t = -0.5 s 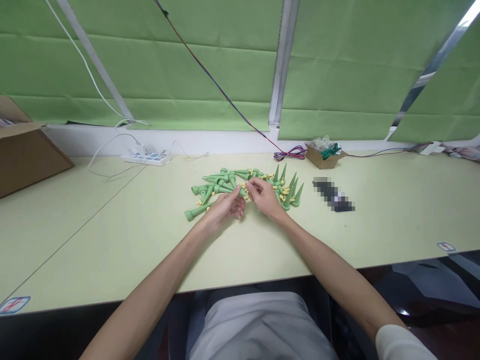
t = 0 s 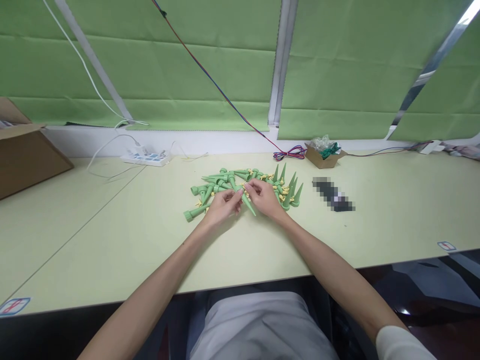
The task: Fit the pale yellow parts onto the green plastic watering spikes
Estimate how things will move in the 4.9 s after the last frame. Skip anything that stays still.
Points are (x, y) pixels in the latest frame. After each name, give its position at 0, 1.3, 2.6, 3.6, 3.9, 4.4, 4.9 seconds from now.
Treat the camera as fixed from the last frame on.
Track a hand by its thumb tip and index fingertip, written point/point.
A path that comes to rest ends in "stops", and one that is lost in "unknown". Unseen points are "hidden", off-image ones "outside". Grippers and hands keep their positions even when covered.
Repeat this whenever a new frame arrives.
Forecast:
green plastic watering spike: (247, 203) (242, 191) (241, 194) (243, 190) (239, 192) (241, 190) (237, 191)
left hand: (246, 189)/(240, 203) (244, 192)/(245, 202) (248, 196)/(239, 206) (244, 191)/(242, 197) (241, 186)/(242, 195) (241, 188)/(242, 187) (239, 186)/(241, 198)
right hand: (245, 185)/(249, 194) (248, 182)/(252, 192) (246, 187)/(252, 197) (245, 185)/(252, 195) (241, 187)/(249, 196) (239, 185)/(247, 193) (232, 192)/(243, 202)

